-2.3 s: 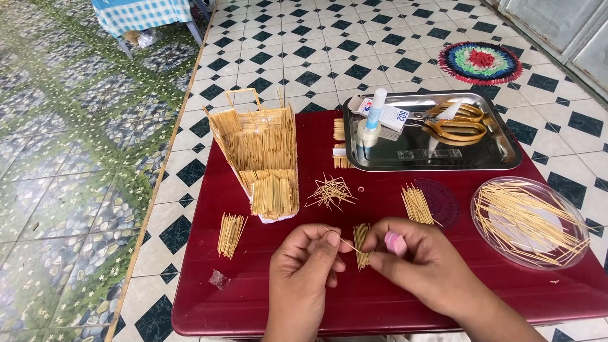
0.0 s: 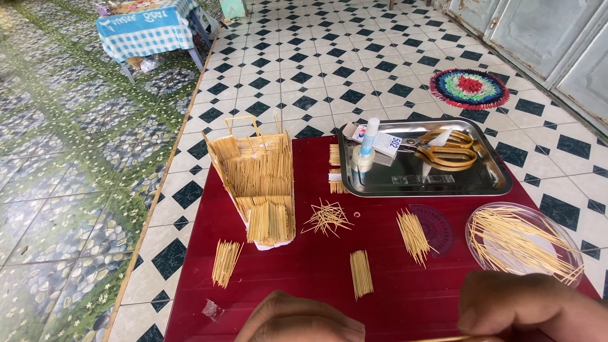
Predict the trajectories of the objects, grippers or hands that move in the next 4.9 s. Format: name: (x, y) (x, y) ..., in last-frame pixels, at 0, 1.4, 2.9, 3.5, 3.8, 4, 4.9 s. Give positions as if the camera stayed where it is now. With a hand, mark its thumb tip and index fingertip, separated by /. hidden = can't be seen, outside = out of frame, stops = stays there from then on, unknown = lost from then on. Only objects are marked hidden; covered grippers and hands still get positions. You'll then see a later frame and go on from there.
pink nail file: hidden (501, 211) (541, 222) (387, 276) (386, 273) (371, 281) (373, 277)
wooden toothpick: (439, 339) (342, 269) hidden hidden hidden hidden hidden
wooden toothpick: hidden hidden hidden (350, 264) (350, 266) (353, 269) (366, 282)
left hand: (353, 340)/(359, 337) (339, 291)/(339, 282) (343, 283)/(341, 268) (355, 275)/(359, 274) (356, 279)/(358, 278) (367, 290)/(366, 291) (367, 295)/(368, 304)
right hand: outside/(460, 331) (479, 212)/(472, 212) (535, 216)/(544, 241) (357, 282)/(363, 297) (376, 265)/(378, 285) (373, 283)/(371, 295) (373, 276)/(388, 299)

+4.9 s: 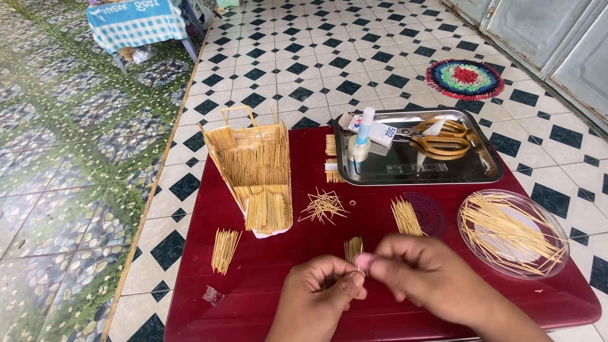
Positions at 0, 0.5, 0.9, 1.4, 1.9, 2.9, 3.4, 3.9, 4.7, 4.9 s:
pink nail file: (368, 261) (384, 228) (385, 255) (370, 256) (369, 264) (365, 247) (383, 260) stops
wooden toothpick: (361, 266) (357, 266) (355, 267) (346, 261) (349, 264) (354, 269) (351, 270) (354, 273) (350, 270) (346, 268)
left hand: (362, 278)/(363, 287) (357, 277)/(362, 285) (353, 272)/(356, 277) (350, 264)/(356, 273) (361, 276)/(365, 278) (352, 275)/(363, 280) (352, 269)/(358, 273) (358, 269)/(360, 278) (353, 268)/(356, 277) (349, 266)/(352, 275)
right hand: (368, 260)/(382, 281) (378, 236)/(386, 255) (372, 268)/(360, 269) (370, 258)/(371, 277) (365, 267)/(372, 284) (368, 249)/(376, 272) (355, 311)/(347, 235) (356, 307)/(344, 246) (359, 301)/(349, 251) (358, 294)/(351, 254)

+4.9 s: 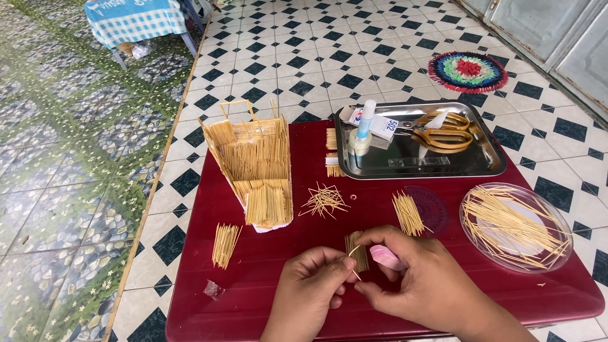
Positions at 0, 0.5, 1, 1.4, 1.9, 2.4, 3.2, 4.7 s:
pink nail file: (386, 256) (387, 257) (346, 208) (503, 204) (522, 199) (522, 194) (385, 236) (383, 220)
left hand: (351, 261)/(355, 270) (344, 254)/(350, 254) (323, 246)/(331, 237) (324, 246)/(334, 239) (325, 247)/(336, 241) (326, 247)/(338, 242) (360, 264)/(362, 266) (351, 268)/(360, 272)
right hand: (360, 289)/(354, 248) (363, 261)/(363, 254) (341, 207)/(344, 202) (488, 205)/(506, 225) (504, 206)/(522, 214) (509, 192)/(521, 216) (378, 229)/(375, 240) (384, 225)/(369, 236)

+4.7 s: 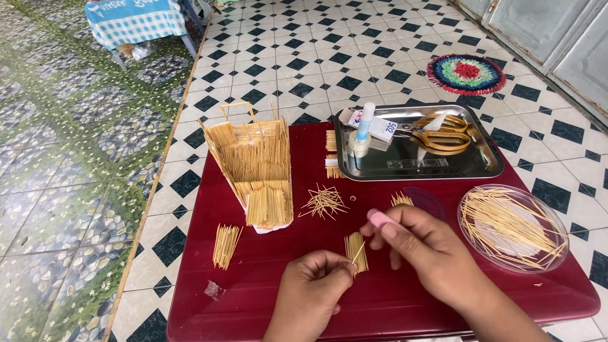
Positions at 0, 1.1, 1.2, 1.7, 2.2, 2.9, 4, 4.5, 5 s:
pink nail file: (382, 221) (364, 245) (363, 246) (366, 245) (370, 242) (378, 229) (376, 258) stops
wooden toothpick: (355, 257) (335, 249) (338, 249) (348, 250) (357, 263) (355, 259) hidden (356, 265) (355, 264)
left hand: (350, 268)/(359, 272) (342, 249)/(353, 255) (341, 248)/(353, 257) (356, 262)/(362, 255) (362, 271)/(366, 271) (360, 270)/(363, 274) (361, 265)/(367, 270) stops
right hand: (383, 226)/(368, 237) (366, 247)/(376, 269) (365, 248)/(374, 270) (370, 249)/(374, 270) (367, 248)/(369, 261) (370, 236)/(382, 258) (353, 293)/(347, 230) (356, 295)/(349, 239) (355, 295)/(349, 239)

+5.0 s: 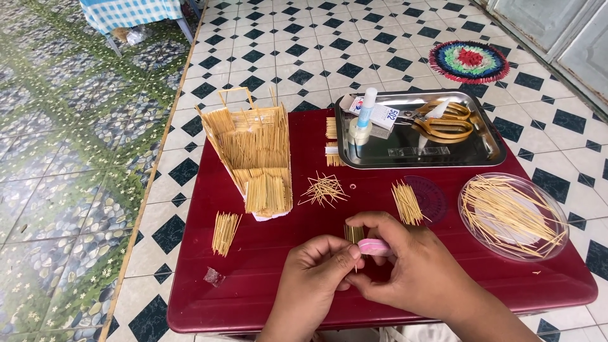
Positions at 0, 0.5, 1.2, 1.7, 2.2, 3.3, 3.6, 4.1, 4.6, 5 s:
pink nail file: (374, 247) (377, 247) (378, 247) (389, 252) (392, 261) (391, 260) (392, 251) (432, 201) (516, 197) (520, 193)
wooden toothpick: (355, 251) (355, 251) (356, 253) (348, 237) (351, 252) (351, 254) (359, 254) hidden hidden hidden
left hand: (359, 250)/(363, 259) (358, 250)/(363, 260) (360, 251)/(364, 261) (352, 245)/(357, 244) (353, 247)/(353, 251) (357, 250)/(348, 255) (353, 248)/(347, 241) (324, 226)/(329, 229) (319, 226)/(327, 228) (316, 226)/(326, 227)
right hand: (354, 282)/(350, 227) (349, 287)/(348, 222) (354, 284)/(349, 229) (351, 267)/(356, 251) (355, 276)/(370, 287) (358, 273)/(365, 286) (363, 261)/(366, 271) (419, 203)/(434, 218) (503, 195)/(520, 207) (515, 186)/(524, 208)

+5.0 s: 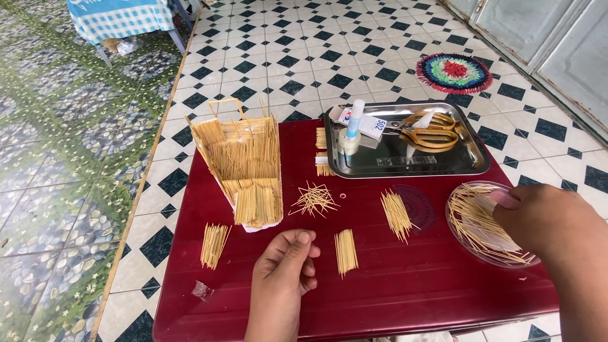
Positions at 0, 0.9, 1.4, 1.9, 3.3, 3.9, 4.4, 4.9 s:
pink nail file: (503, 199) (369, 251) (362, 236) (361, 225) (357, 246) (375, 259) stops
wooden toothpick: hidden (343, 249) (346, 255) (345, 258) (344, 268) stops
left hand: (305, 235)/(315, 236) (346, 264)/(348, 250) (349, 267)/(351, 267) (344, 266)/(352, 268) (347, 264)/(355, 270) (345, 260)/(350, 269) (350, 263)/(352, 272) (349, 262)/(349, 275)
right hand: (499, 191)/(508, 212) (366, 242)/(356, 259) (369, 245)/(368, 261) (360, 234)/(374, 260) (360, 248)/(368, 268) (348, 300)/(338, 233) (347, 299)/(337, 237) (345, 299)/(337, 241)

